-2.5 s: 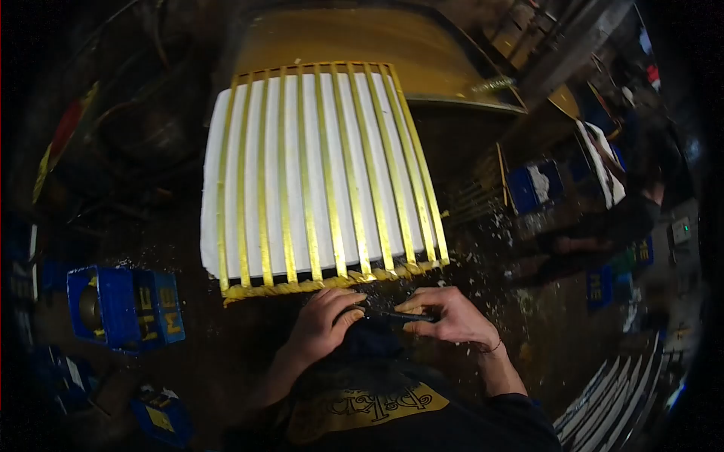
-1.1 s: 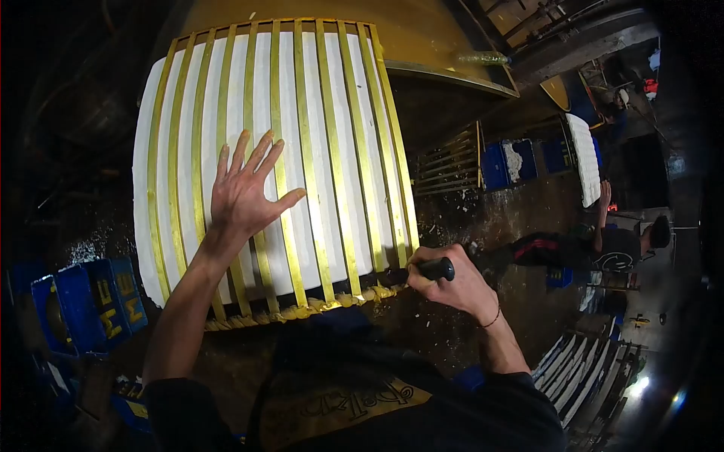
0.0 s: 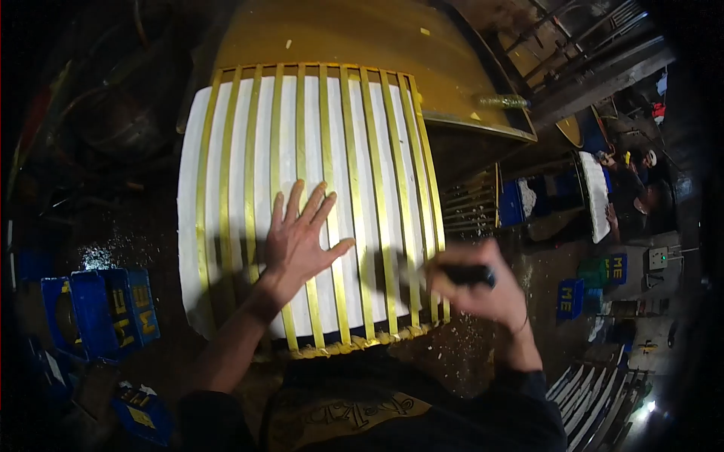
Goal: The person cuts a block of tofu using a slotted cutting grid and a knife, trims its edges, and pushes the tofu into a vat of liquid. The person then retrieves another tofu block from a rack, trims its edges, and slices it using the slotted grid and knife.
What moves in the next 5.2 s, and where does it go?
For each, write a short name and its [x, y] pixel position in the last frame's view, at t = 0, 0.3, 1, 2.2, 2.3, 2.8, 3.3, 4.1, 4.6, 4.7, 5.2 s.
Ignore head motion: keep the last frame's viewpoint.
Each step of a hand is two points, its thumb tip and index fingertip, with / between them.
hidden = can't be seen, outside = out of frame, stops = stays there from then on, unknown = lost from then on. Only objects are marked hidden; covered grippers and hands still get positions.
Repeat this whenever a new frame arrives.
black-handled knife: [443, 273] [367, 66] [348, 62] [344, 293] [336, 337] [294, 95] [252, 68] [229, 65] [230, 346] [196, 270] [207, 189]
left hand: [350, 238]/[331, 191] [350, 236]/[330, 192] [345, 229]/[329, 191] [205, 186]/[197, 159] stops
right hand: [430, 272]/[435, 266] [360, 65]/[367, 63] [338, 62]/[344, 61] [332, 282]/[340, 280] [327, 331]/[334, 327] [284, 102]/[291, 100] [239, 80]/[248, 75] [219, 74]/[227, 71] [220, 344]/[224, 336] [181, 267]/[188, 262] [200, 197]/[202, 187]

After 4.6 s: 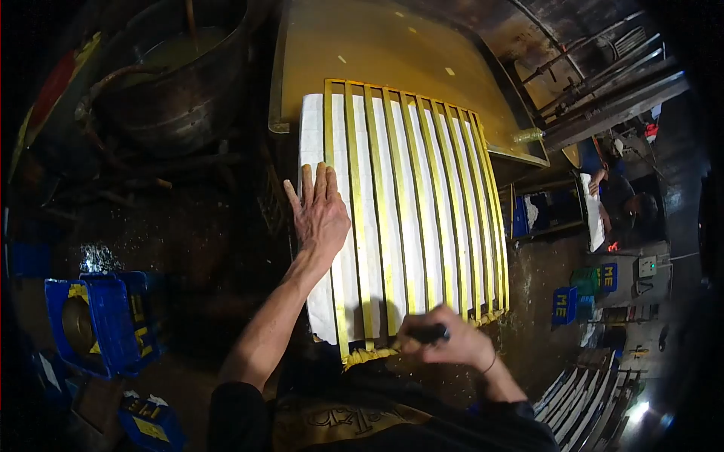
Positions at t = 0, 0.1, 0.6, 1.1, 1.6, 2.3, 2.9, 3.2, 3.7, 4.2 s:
yellow slotted cutting grid: [416, 212] [416, 212] [416, 212] [416, 212] [416, 212] [414, 223] [418, 202] [419, 208] [403, 203] [402, 192]
black-handled knife: [416, 334] [430, 269] [376, 198] [337, 71] [341, 262] [502, 288] [528, 245] [522, 176] [477, 110] [472, 109]
left hand: [335, 195]/[328, 167] [335, 193]/[327, 166] [336, 196]/[326, 166] [335, 196]/[326, 166] [342, 285]/[291, 234] [344, 357]/[342, 340] [403, 355]/[384, 340] [430, 320]/[417, 317] [451, 303]/[436, 315] [452, 303]/[442, 315]
right hand: [406, 335]/[405, 328] [407, 268]/[409, 264] [366, 205]/[367, 196] [327, 74]/[334, 72] [329, 260]/[338, 257] [504, 290]/[510, 285] [523, 247]/[523, 238] [516, 182]/[509, 170] [475, 117]/[471, 111] [473, 117]/[464, 112]

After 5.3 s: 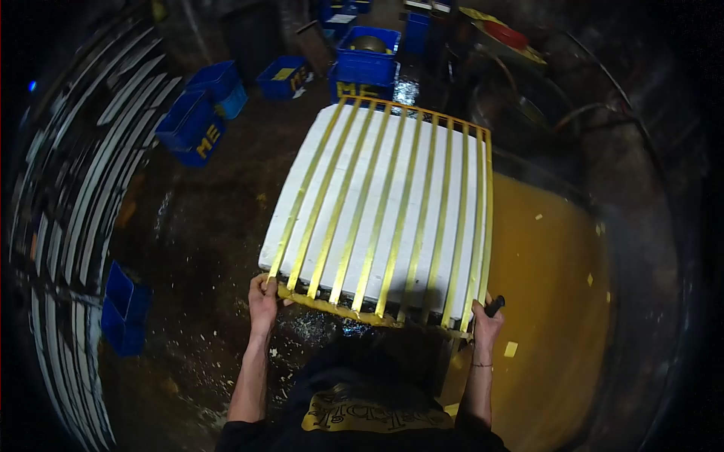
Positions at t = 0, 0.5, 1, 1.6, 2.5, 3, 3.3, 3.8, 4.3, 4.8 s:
black-handled knife: [491, 307] [494, 307] [522, 341] [513, 158] [499, 195] [474, 181] [473, 234] [457, 188] [432, 107] [420, 203]
left hand: [271, 276]/[269, 273] [272, 274]/[275, 270] [302, 271]/[293, 255] [413, 223]/[412, 187] [404, 228]/[406, 190] [406, 228]/[406, 192] [407, 228]/[405, 191] [406, 228]/[405, 191] [406, 223]/[403, 189] [386, 201]/[385, 173]
right hand: [475, 300]/[485, 290] [476, 299]/[485, 289] [542, 333]/[531, 326] [508, 150]/[509, 150] [492, 192]/[495, 190] [465, 179]/[470, 186] [466, 230]/[468, 230] [442, 190]/[448, 192] [423, 107]/[431, 108] [409, 205]/[412, 205]

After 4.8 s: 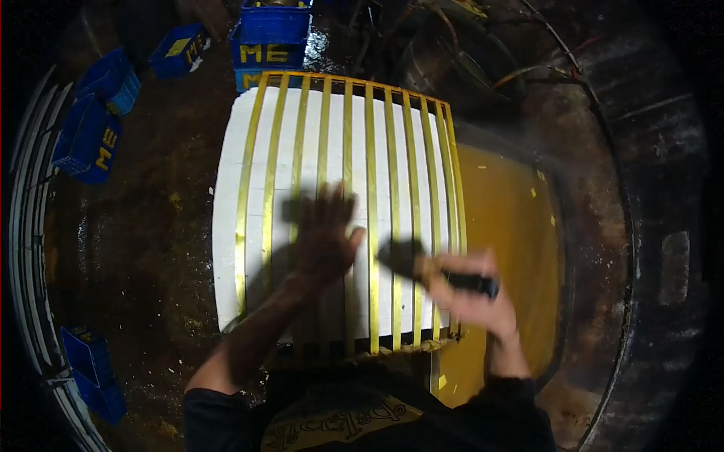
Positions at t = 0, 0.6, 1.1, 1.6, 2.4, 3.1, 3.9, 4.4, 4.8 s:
black-handled knife: [439, 272] [392, 351] [353, 117] [322, 74] [295, 70] [263, 109] [237, 97] [217, 210] [244, 393]
left hand: [354, 227]/[347, 191] [247, 180]/[244, 150] [246, 180]/[244, 153] [247, 179]/[243, 154] [246, 180]/[241, 153] [247, 180]/[242, 153] [246, 182]/[240, 153] [246, 257]/[204, 204] [217, 353]/[176, 294]
right hand: [427, 279]/[425, 271] [383, 344]/[388, 341] [335, 126]/[343, 126] [305, 80]/[316, 74] [280, 77]/[291, 68] [241, 112]/[255, 106] [219, 100]/[231, 96] [207, 218]/[220, 216] [236, 396]/[238, 382]

